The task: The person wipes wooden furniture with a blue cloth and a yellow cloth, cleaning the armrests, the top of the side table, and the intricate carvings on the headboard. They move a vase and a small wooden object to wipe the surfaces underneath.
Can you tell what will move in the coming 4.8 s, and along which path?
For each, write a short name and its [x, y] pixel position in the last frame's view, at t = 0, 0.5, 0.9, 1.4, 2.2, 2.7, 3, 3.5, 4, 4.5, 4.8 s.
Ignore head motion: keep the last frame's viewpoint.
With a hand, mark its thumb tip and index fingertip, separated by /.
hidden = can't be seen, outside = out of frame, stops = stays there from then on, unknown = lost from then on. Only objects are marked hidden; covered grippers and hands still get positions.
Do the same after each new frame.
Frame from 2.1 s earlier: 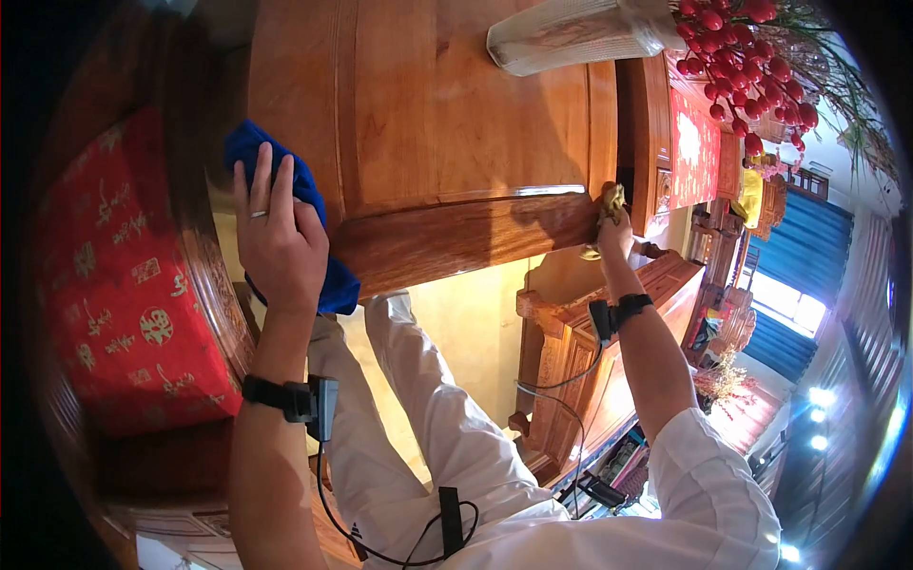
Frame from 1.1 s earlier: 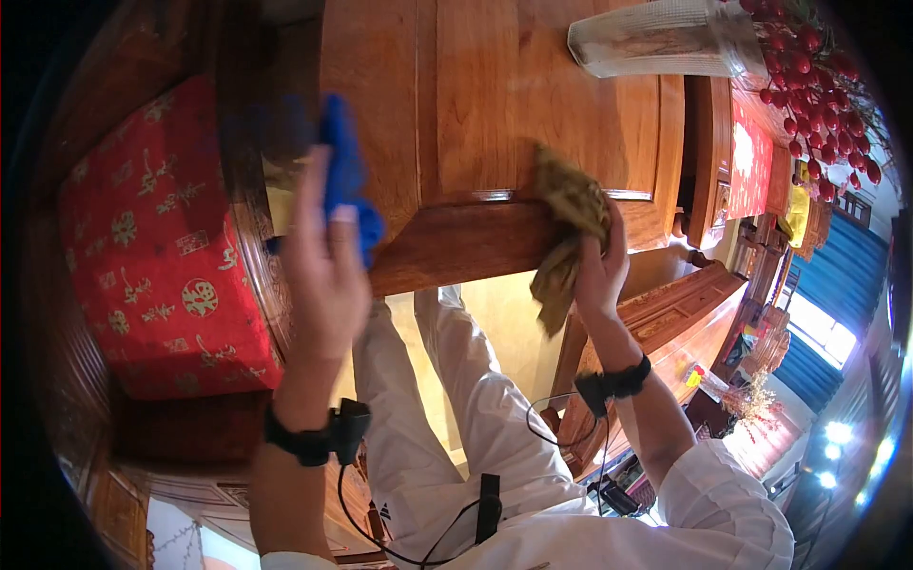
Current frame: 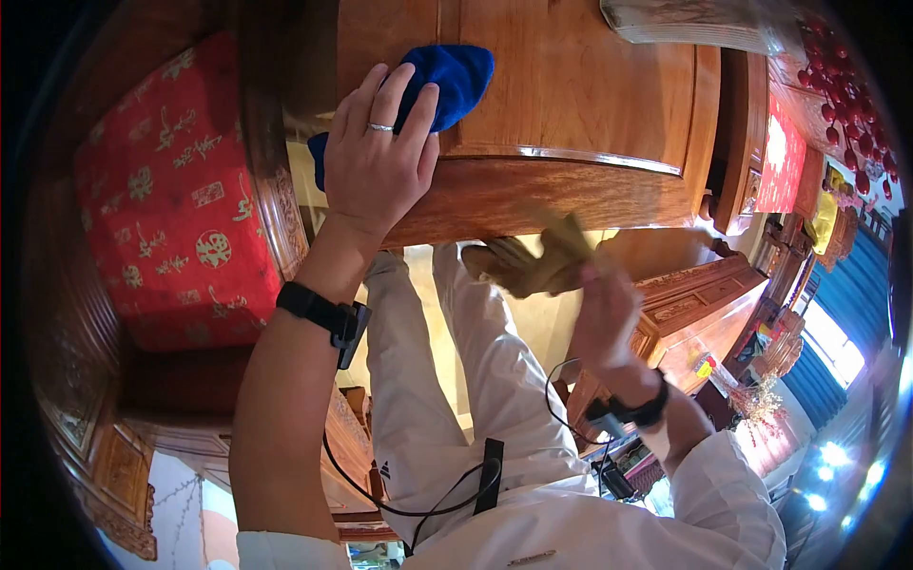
blue cloth: [435, 88] [436, 85] [436, 82] [422, 81] [431, 36] outside stops
yellow cloth: [539, 261] [533, 169] [538, 130] outside outside outside outside outside outside [458, 12] [532, 186]
left hand: [423, 130]/[437, 84] [420, 131]/[434, 86] [442, 128]/[450, 73] [433, 127]/[432, 83] [456, 75]/[476, 25] outside outside outside outside outside outside
right hand: [582, 261]/[574, 247] [532, 214]/[541, 193] [530, 118]/[580, 86] outside outside outside unknown

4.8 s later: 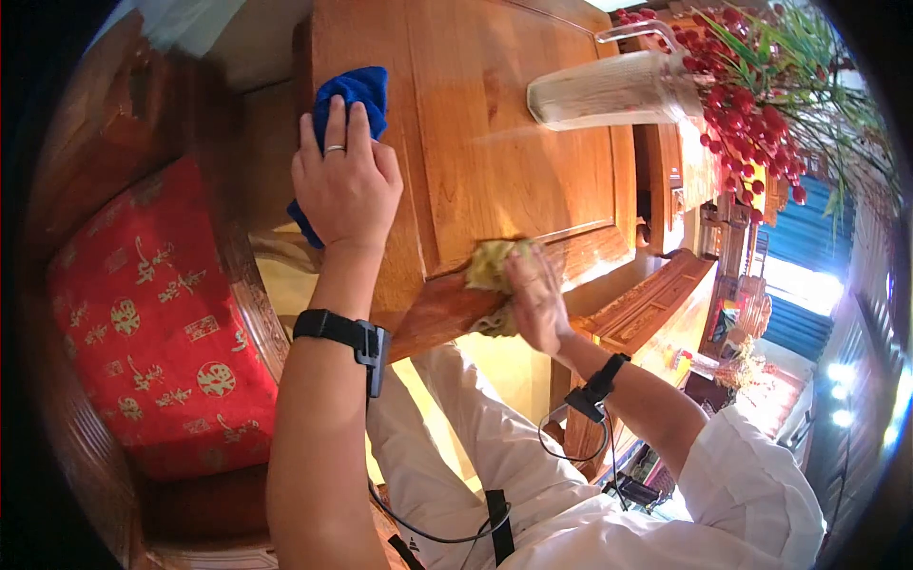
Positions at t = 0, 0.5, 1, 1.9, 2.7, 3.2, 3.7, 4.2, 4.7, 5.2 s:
blue cloth: [349, 111] [354, 123] [380, 178] [592, 76] [563, 85] [619, 81] [569, 103] [619, 62] [625, 77] [570, 138]
yellow cloth: [496, 278] [584, 228] [615, 171] [603, 117] [603, 123] [600, 126] [597, 129] [587, 136] [618, 136] [643, 120]
clear pitcher vase with red berry branches: [616, 91] [616, 91] [616, 91] [619, 64] [630, 79] [643, 86] [632, 90] [630, 94] [636, 113] [634, 112]
left hand: [366, 138]/[355, 106] [368, 166]/[362, 122] [375, 214]/[381, 173] [585, 99]/[574, 70] [563, 93]/[553, 69] [620, 82]/[617, 58] [560, 91]/[547, 77] [627, 73]/[625, 34] [637, 87]/[634, 50] [625, 74]/[618, 21]
right hand: [517, 298]/[507, 255] [597, 218]/[612, 202] [646, 160]/[643, 138] [609, 82]/[604, 66] [647, 70]/[621, 51] [652, 67]/[620, 42] [644, 71]/[624, 52] [654, 74]/[630, 53] [673, 104]/[658, 78] [700, 98]/[683, 68]

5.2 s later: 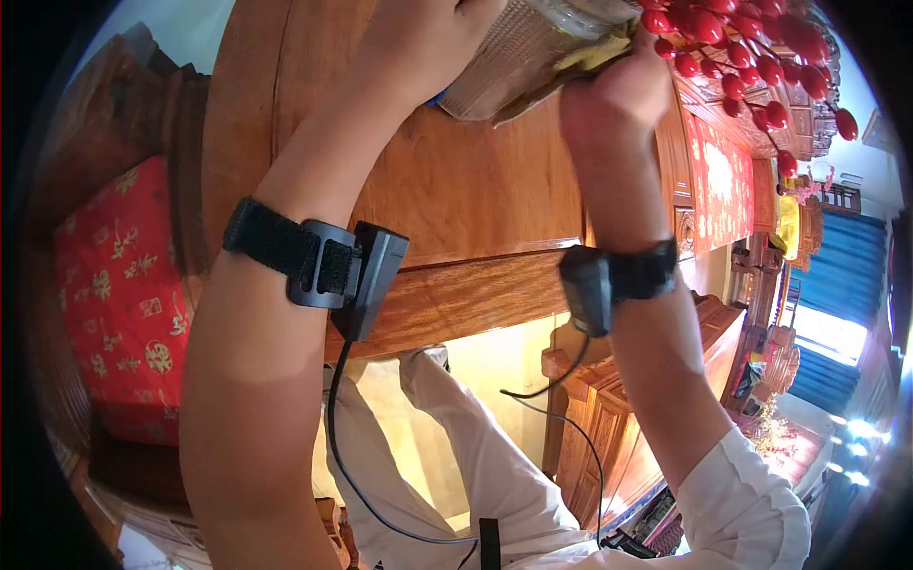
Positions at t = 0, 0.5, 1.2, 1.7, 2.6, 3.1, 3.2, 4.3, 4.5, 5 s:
blue cloth: [434, 100] [437, 101] [442, 103] [447, 104] [481, 48] [502, 17] [362, 76] [416, 70] [472, 70] [487, 72]
yellow cloth: [573, 71] [577, 81] [583, 70] [519, 120] [486, 130] [465, 140] [462, 143] [543, 102] [549, 92] [571, 88]
clear pitcher vase with red berry branches: [535, 50] [538, 57] [525, 72] [533, 69] [550, 53] [557, 45] [555, 48] [534, 55] [556, 51] [568, 45]
left hand: outside outside outside [496, 8]/outside [499, 12]/outside [504, 24]/outside [506, 28]/outside [440, 70]/[442, 49] [504, 93]/[462, 56] [524, 90]/[499, 50]
right hand: [650, 21]/outside [664, 32]/outside [650, 42]/[614, 5] [574, 19]/[535, 7] [491, 131]/[502, 106] [482, 132]/[478, 111] [494, 121]/[490, 99] [621, 18]/outside [586, 26]/outside [631, 29]/outside

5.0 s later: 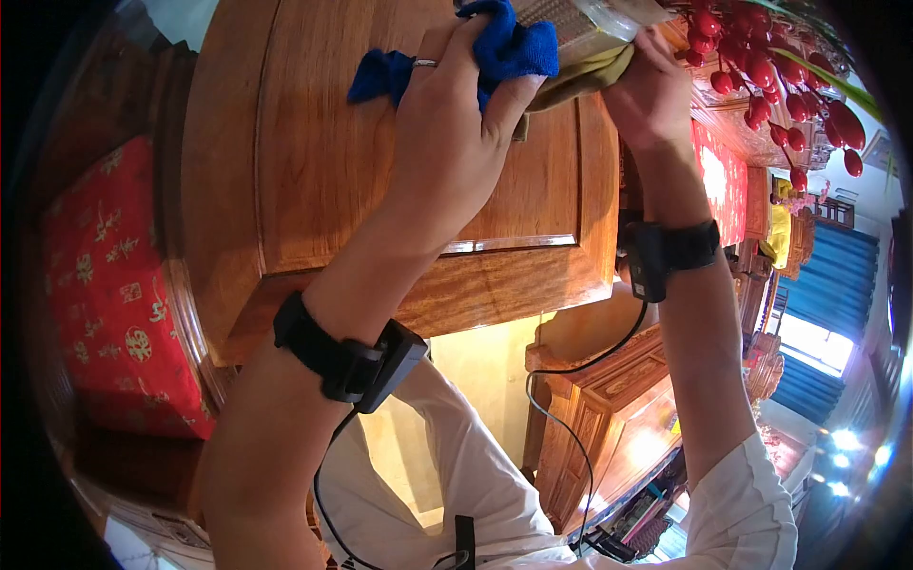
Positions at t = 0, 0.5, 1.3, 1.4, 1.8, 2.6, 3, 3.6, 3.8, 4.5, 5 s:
blue cloth: [492, 51] [509, 18] [353, 111] [329, 132] [291, 198] [318, 180] [314, 183] [313, 202] [333, 239] [361, 304] [575, 266]
yellow cloth: [578, 78] [529, 91] [554, 110] [546, 106] [414, 205] [598, 225] [381, 296] [533, 242] [478, 281] [612, 301] [667, 252]
clear pitcher vase with red berry branches: [585, 28] [576, 24] [517, 39] stops
left hand: [532, 73]/[507, 29] [525, 30]/outside [340, 112]/[328, 80] [294, 145]/[287, 117] [219, 241]/[195, 218] [302, 228]/[302, 183] [296, 225]/[299, 182] [312, 271]/[311, 220] [338, 309]/[335, 264] [373, 364]/[366, 331] [571, 301]/[575, 271]
right hand: [647, 23]/outside [544, 7]/outside [551, 122]/[553, 98] [547, 111]/[552, 88] [424, 228]/[410, 191] [595, 238]/[601, 211] [403, 338]/[366, 320] [524, 277]/[516, 238] [491, 309]/[459, 277] [620, 306]/[636, 273] [670, 251]/[685, 236]

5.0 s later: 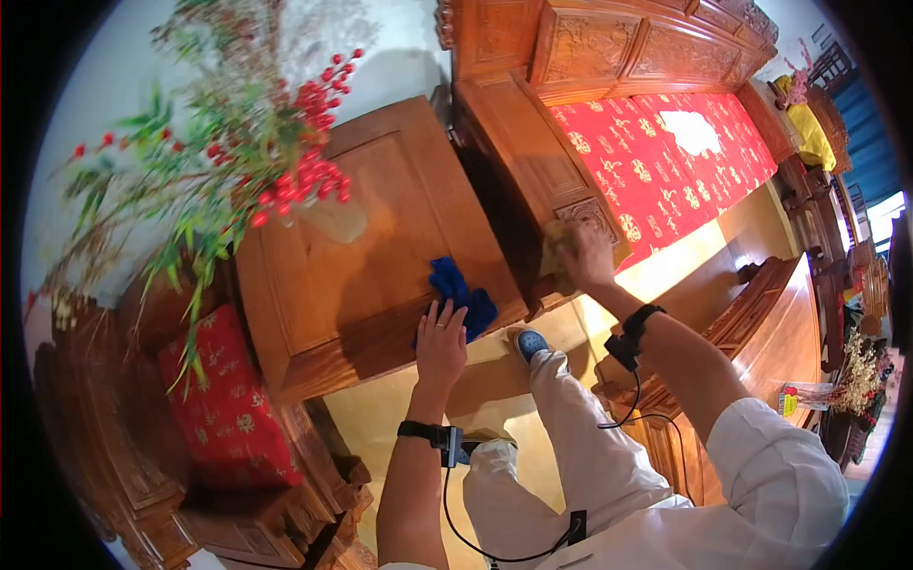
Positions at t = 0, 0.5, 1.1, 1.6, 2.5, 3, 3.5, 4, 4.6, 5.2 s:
blue cloth: [458, 302] [437, 195] [393, 129] [434, 101] [330, 162] [360, 138] [423, 147] [422, 101] [444, 153] [446, 153]
yellow cloth: [561, 249] [535, 222] [523, 146] [522, 142] [522, 145] [522, 143] [523, 145] [522, 140] [527, 135] [520, 132]
left hand: [466, 328]/[463, 306] [464, 213]/[434, 194] [406, 130]/[380, 128] [432, 110]/[426, 96] [325, 173]/[313, 179] [371, 154]/[364, 157] [433, 166]/[420, 155] [422, 105]/[420, 89] [458, 177]/[448, 155] [456, 176]/[447, 158]
right hand: [562, 247]/[572, 225] [541, 237]/[542, 206] [525, 136]/[521, 117] [526, 137]/[518, 117] [528, 141]/[518, 118] [528, 140]/[519, 118] [528, 139]/[519, 118] [527, 137]/[519, 116] [533, 134]/[526, 115] [527, 134]/[516, 117]

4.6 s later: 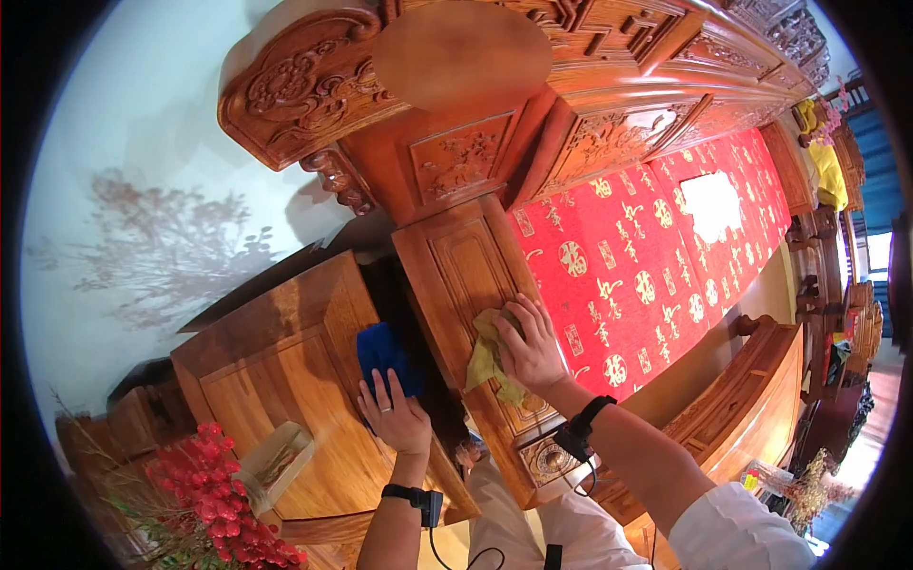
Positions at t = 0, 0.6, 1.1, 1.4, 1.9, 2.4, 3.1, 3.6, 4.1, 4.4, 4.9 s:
blue cloth: [385, 362] [388, 362] [386, 359] [384, 359] [385, 359] [386, 361] [480, 434] [736, 303] [764, 210] outside outside
yellow cloth: [494, 356] [483, 366] [464, 246] [454, 340] [469, 370] [551, 383] [763, 303] [799, 264] [818, 246] [822, 247] [833, 132]
left hand: [405, 397]/[390, 371] [402, 400]/[389, 374] [402, 400]/[387, 372] [402, 400]/[388, 371] [404, 397]/[386, 376] [401, 398]/[382, 380] [474, 443]/[468, 429] [739, 328]/[734, 313] [781, 228]/[753, 216] unknown
right hand: [505, 345]/[497, 317] [493, 365]/[480, 331] [451, 263]/[440, 231] [468, 352]/[438, 330] [486, 389]/[457, 374] [558, 410]/[537, 388] [762, 300]/[761, 279] [800, 254]/[796, 248] [817, 234]/[812, 228] [823, 233]/[819, 225] [832, 114]/[826, 102]

